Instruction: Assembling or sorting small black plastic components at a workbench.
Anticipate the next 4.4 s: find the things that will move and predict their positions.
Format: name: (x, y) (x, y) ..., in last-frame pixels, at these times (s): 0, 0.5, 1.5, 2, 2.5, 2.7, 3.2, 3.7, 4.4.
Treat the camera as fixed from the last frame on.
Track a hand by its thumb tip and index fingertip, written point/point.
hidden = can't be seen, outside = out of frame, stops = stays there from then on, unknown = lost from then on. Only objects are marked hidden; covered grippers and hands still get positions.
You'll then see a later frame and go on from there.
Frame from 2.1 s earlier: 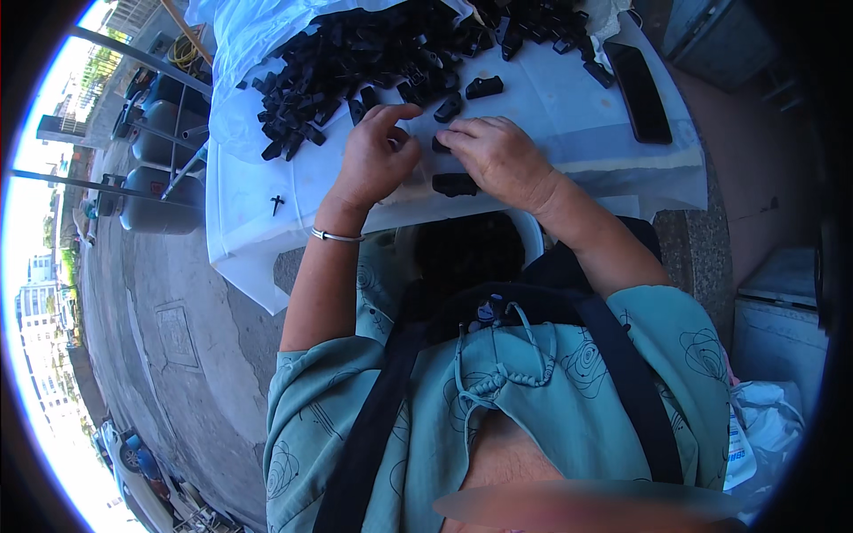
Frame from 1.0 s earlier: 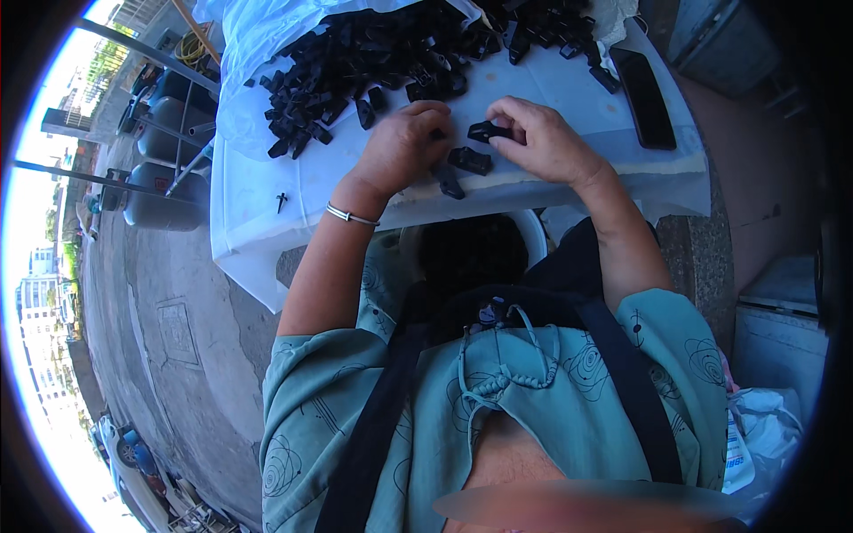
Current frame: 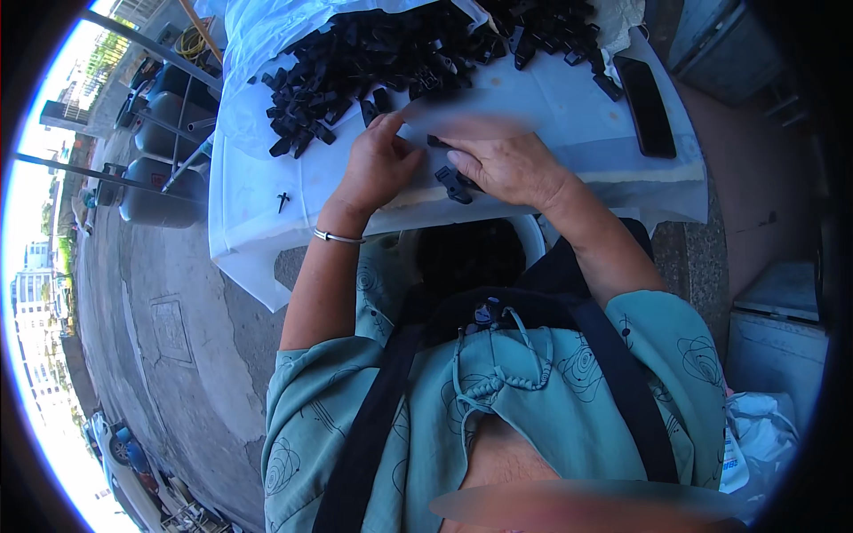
black plastic clip: (453, 187) (449, 210) hidden hidden hidden hidden hidden hidden hidden
handful of black plastic parts: (553, 32) (553, 32) outside (537, 62) (540, 77) (546, 78) (551, 78) (562, 82) (562, 82)
black plastic clip: hidden hidden hidden hidden hidden hidden hidden (540, 111) (525, 134)
left hand: (419, 153)/(416, 116) (460, 266)/(462, 254) (474, 287)/(474, 278) (477, 282)/(477, 273) (448, 277)/(448, 260) (437, 276)/(435, 253) (461, 141)/(450, 115) (517, 140)/(511, 126) (457, 158)/(456, 136)
right hand: (452, 154)/(443, 129) (449, 218)/(435, 178) (503, 16)/(501, 6) (518, 21)/(527, 23) (549, 68)/(550, 51) (554, 103)/(550, 76) (547, 100)/(550, 87) (543, 107)/(542, 107) (527, 145)/(519, 117)

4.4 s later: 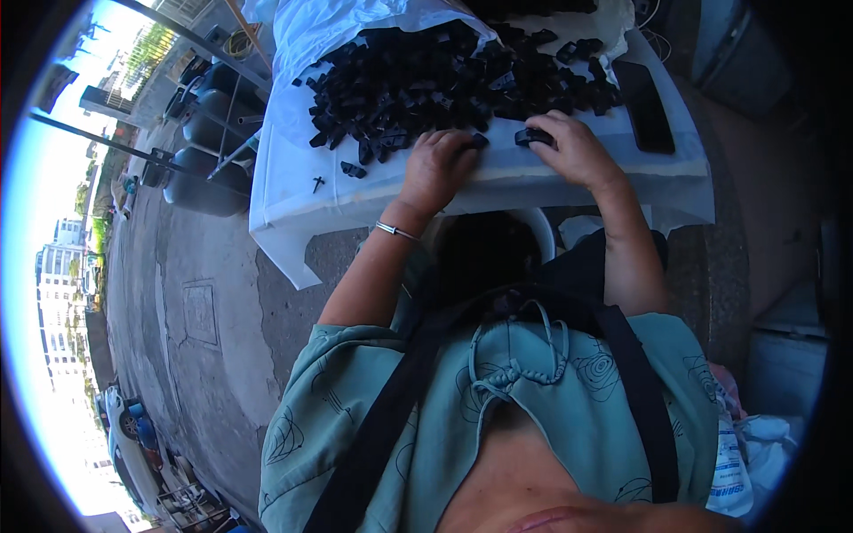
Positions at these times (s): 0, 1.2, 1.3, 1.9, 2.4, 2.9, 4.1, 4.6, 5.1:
black plastic clip: (534, 137) (502, 168) (502, 168) (499, 147) (490, 141) (478, 152) (496, 160) stops
black plastic clip: hidden hidden (481, 125) (459, 147) (465, 152) hidden hidden hidden hidden
black plastic clip: hidden hidden hidden hidden hidden hidden (475, 134) (498, 140) (511, 148)
black plastic clip: hidden hidden hidden hidden hidden hidden hidden (471, 111) (458, 135)
left hand: (471, 157)/(469, 137) (469, 131)/(477, 114) (474, 140)/(479, 121) (444, 145)/(449, 139) (468, 166)/(470, 134) (456, 153)/(458, 126) (471, 160)/(467, 124) (467, 125)/(464, 99) (443, 140)/(456, 126)
right hand: (534, 145)/(526, 120) (518, 118)/(522, 110) (512, 120)/(515, 112) (504, 153)/(504, 134) (496, 148)/(487, 124) (487, 161)/(477, 143) (484, 150)/(472, 132) (500, 144)/(498, 123) (525, 131)/(527, 121)

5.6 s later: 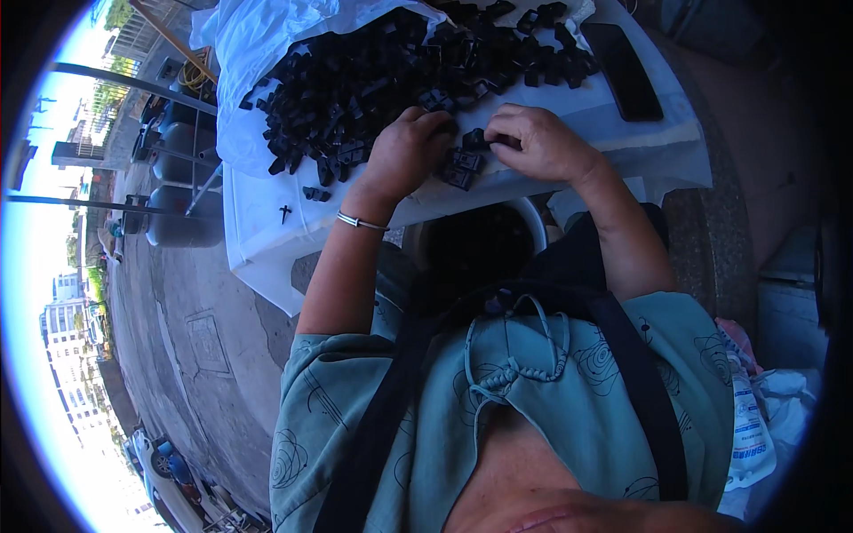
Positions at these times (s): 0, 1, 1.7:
left hand: (445, 136)/(449, 121) (439, 149)/(436, 111) (408, 228)/(408, 205)
right hand: (499, 144)/(490, 133) (470, 136)/(447, 121) (457, 156)/(441, 128)

